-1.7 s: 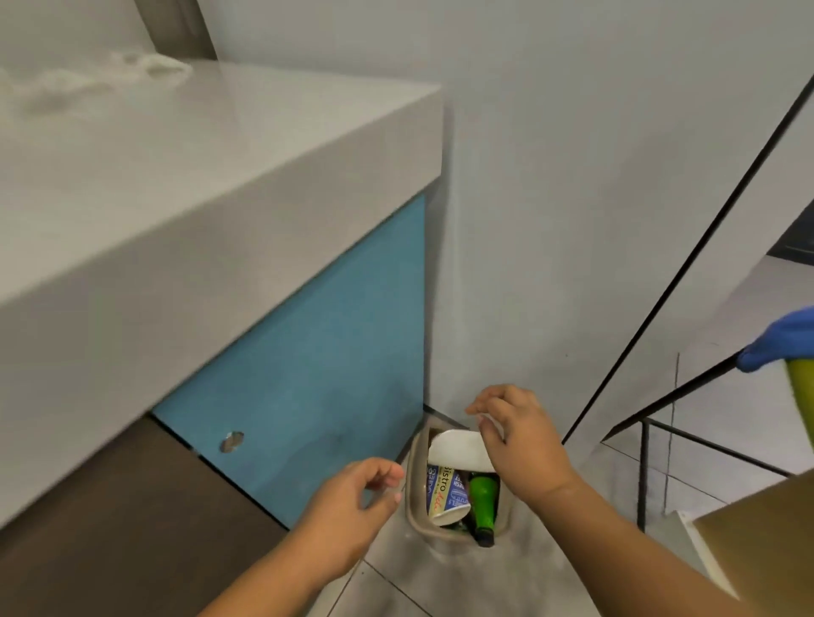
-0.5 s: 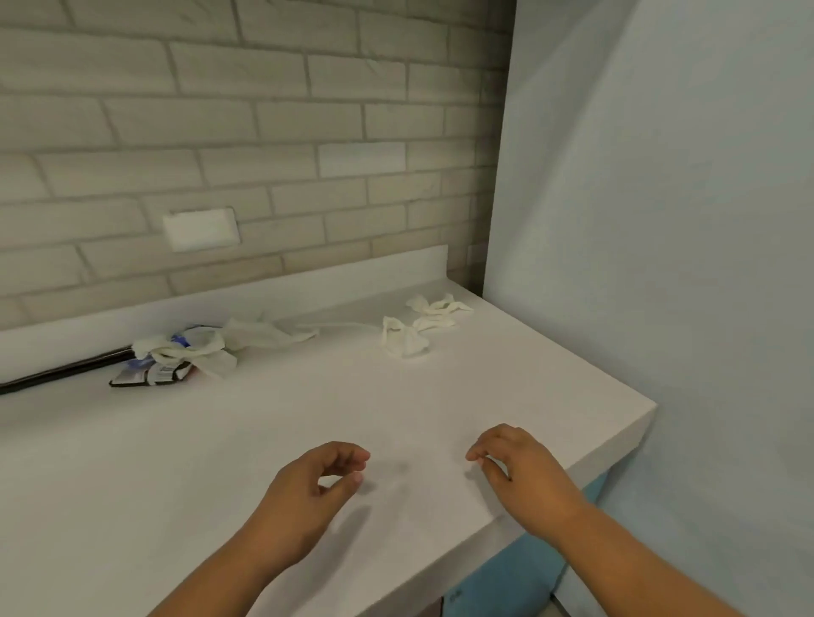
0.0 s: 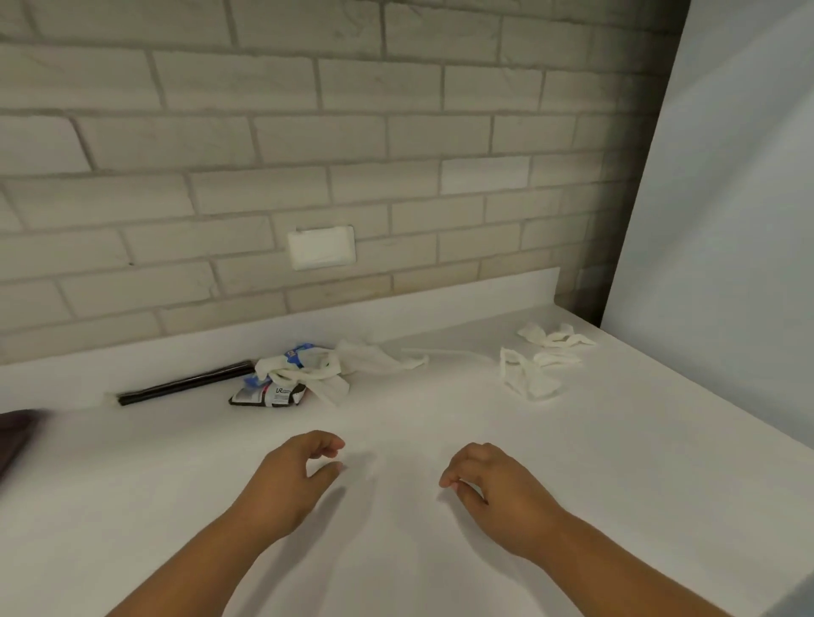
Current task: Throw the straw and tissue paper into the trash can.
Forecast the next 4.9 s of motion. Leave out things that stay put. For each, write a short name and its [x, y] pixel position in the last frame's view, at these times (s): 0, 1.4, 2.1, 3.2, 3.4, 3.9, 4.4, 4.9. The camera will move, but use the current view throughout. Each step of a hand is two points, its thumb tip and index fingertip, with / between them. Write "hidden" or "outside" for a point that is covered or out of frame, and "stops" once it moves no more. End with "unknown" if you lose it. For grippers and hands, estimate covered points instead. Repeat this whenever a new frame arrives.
black wrapped straws: [186, 383] [186, 383] [188, 381] [180, 396] [176, 408] [166, 430] [256, 426] [280, 431]
small crumpled white tissue: [290, 370] [344, 426] [367, 449] [362, 448] [363, 448] [339, 438] [326, 453] [356, 450]
twisted white tissue strip: [323, 379] [350, 393] [324, 406] [324, 406] [324, 406] [324, 406] [332, 409] [349, 407]
left hand: [341, 461]/[345, 444] [339, 425]/[339, 417] [192, 399]/[191, 375] [170, 403]/[177, 380] [163, 411]/[169, 406] [150, 447]/[153, 445] [245, 449]/[254, 438] [271, 461]/[290, 452]
right hand: [455, 477]/[433, 479] [352, 415]/[340, 406] [378, 475]/[358, 467] [371, 470]/[359, 469] [371, 458]/[358, 466] [348, 427]/[336, 427] [334, 447]/[313, 418] [355, 443]/[339, 403]

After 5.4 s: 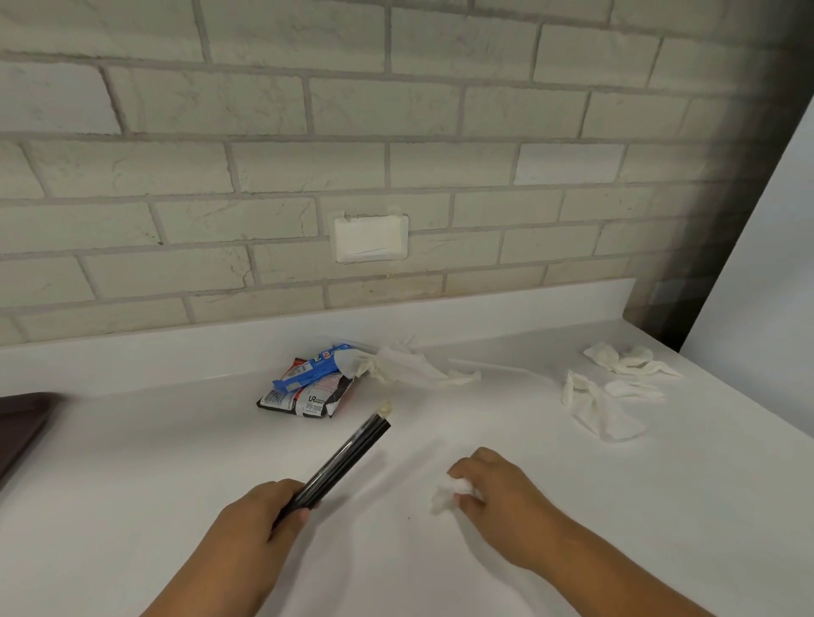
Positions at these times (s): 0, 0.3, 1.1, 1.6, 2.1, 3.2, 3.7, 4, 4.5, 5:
black wrapped straws: [328, 476] [386, 497] hidden outside outside outside outside outside outside outside
small crumpled white tissue: [452, 492] [533, 508] outside outside hidden outside outside outside outside outside
left hand: [309, 504]/[328, 500] [357, 522]/[379, 524] outside outside outside outside outside outside stops
right hand: [458, 485]/[439, 475] [536, 512]/[510, 514] outside outside outside outside outside outside outside outside

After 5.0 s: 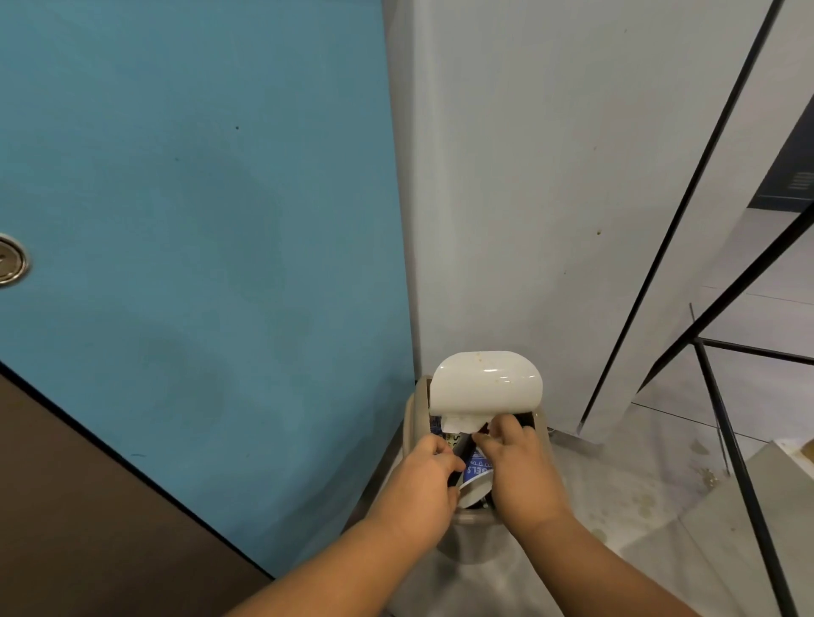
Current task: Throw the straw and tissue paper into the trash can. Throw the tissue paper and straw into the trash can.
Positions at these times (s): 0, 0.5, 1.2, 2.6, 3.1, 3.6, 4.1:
black wrapped straws: [464, 455] [464, 457] [456, 459] [433, 394] [433, 394] hidden hidden
small crumpled white tissue: [466, 424] [480, 424] [482, 420] hidden hidden hidden hidden
left hand: [459, 474]/[469, 446] [458, 475]/[469, 447] [456, 476]/[452, 446] [359, 372]/[371, 364] unknown
right hand: [494, 472]/[475, 435] [473, 449]/[475, 416] [466, 447]/[468, 424] [441, 302]/[423, 318] unknown

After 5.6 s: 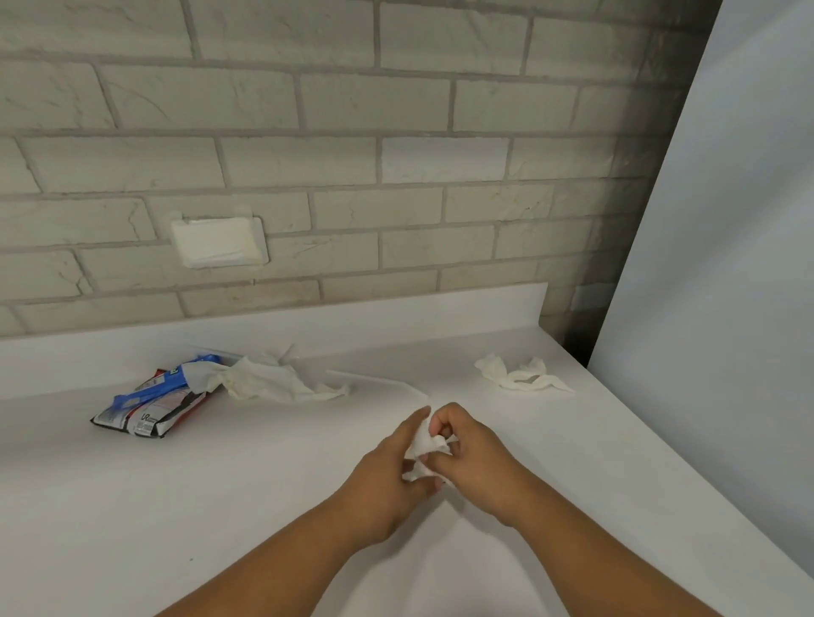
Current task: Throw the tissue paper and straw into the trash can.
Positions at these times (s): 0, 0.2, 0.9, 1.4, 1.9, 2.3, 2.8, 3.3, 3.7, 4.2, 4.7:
large crumpled white tissue: [427, 452] [421, 463] [363, 452] [369, 438] [347, 451] [328, 469] [333, 479] [330, 537] [367, 611] outside outside
crumpled white tissue: [521, 374] [521, 374] [526, 371] [415, 404] [359, 438] hidden hidden hidden hidden hidden hidden
thin white straw: [379, 379] [379, 379] [379, 379] [379, 379] [379, 379] [375, 378] [395, 419] [425, 456] [543, 498] outside outside
left hand: [445, 477]/[436, 407] [411, 463]/[432, 432] [382, 450]/[367, 432] [380, 440]/[369, 418] [340, 455]/[354, 438] [319, 474]/[333, 456] [328, 486]/[337, 470] [336, 551]/[341, 549] outside outside outside
right hand: [422, 452]/[426, 438] [419, 438]/[412, 441] [504, 392]/[505, 375] [424, 422]/[415, 409] [379, 431]/[371, 427] [409, 411]/[395, 385] [457, 424]/[436, 414] [473, 472]/[467, 463] [560, 584]/[521, 522] outside outside

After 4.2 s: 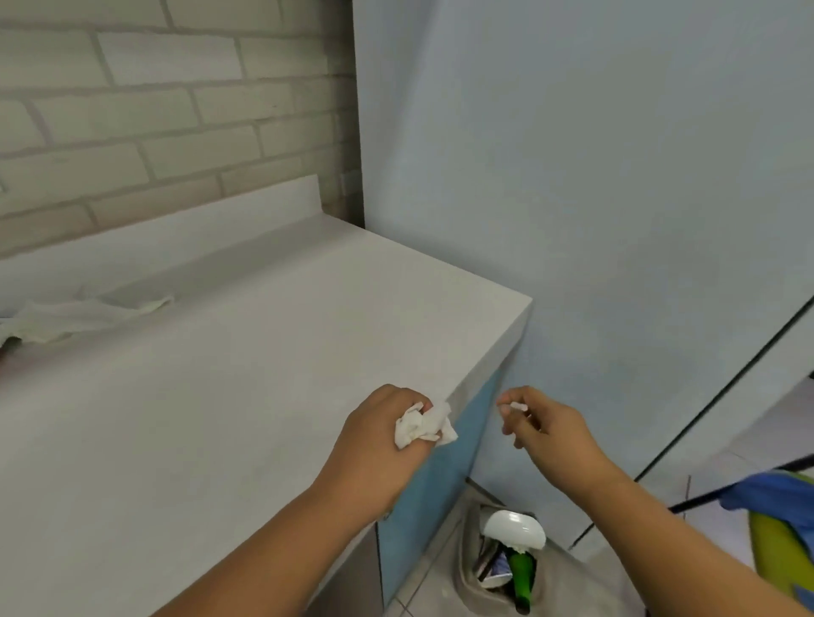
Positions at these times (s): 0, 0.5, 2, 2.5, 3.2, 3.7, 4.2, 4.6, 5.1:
large crumpled white tissue: [425, 425] [497, 529] [476, 568] [504, 570] [515, 563] [512, 546] [513, 552] [512, 550] [514, 559]
thin white straw: [516, 407] [553, 547] hidden hidden hidden hidden hidden hidden hidden
left hand: [435, 425]/[438, 422] [493, 534]/[502, 523] [474, 567]/[482, 567] [505, 573]/[509, 562] [496, 565]/[507, 552] [499, 565]/[522, 545] [498, 570]/[511, 552] [501, 573]/[512, 554] [500, 567]/[503, 564]
right hand: [505, 412]/[495, 411] [536, 544]/[538, 558] [502, 562]/[504, 547] [511, 583]/[508, 565] [517, 597]/[517, 574] [518, 609]/[518, 583] [521, 577]/[520, 578] [521, 571]/[519, 572] [520, 573]/[515, 564]

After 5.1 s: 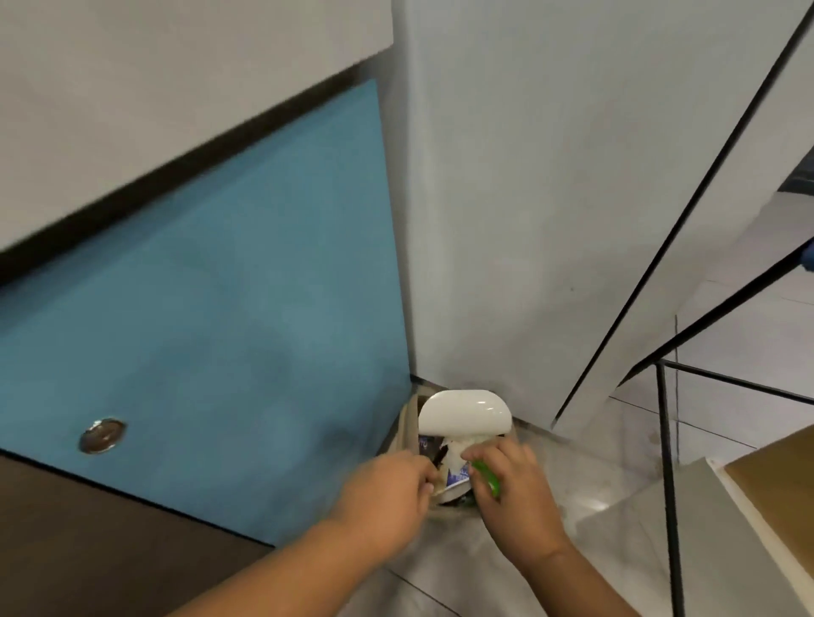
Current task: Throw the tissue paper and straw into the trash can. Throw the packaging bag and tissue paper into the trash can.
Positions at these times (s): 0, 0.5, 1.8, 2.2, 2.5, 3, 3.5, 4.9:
left hand: [433, 475]/[441, 468] [150, 221]/[241, 242] unknown
right hand: [472, 475]/[462, 463] [348, 340]/[320, 327] unknown

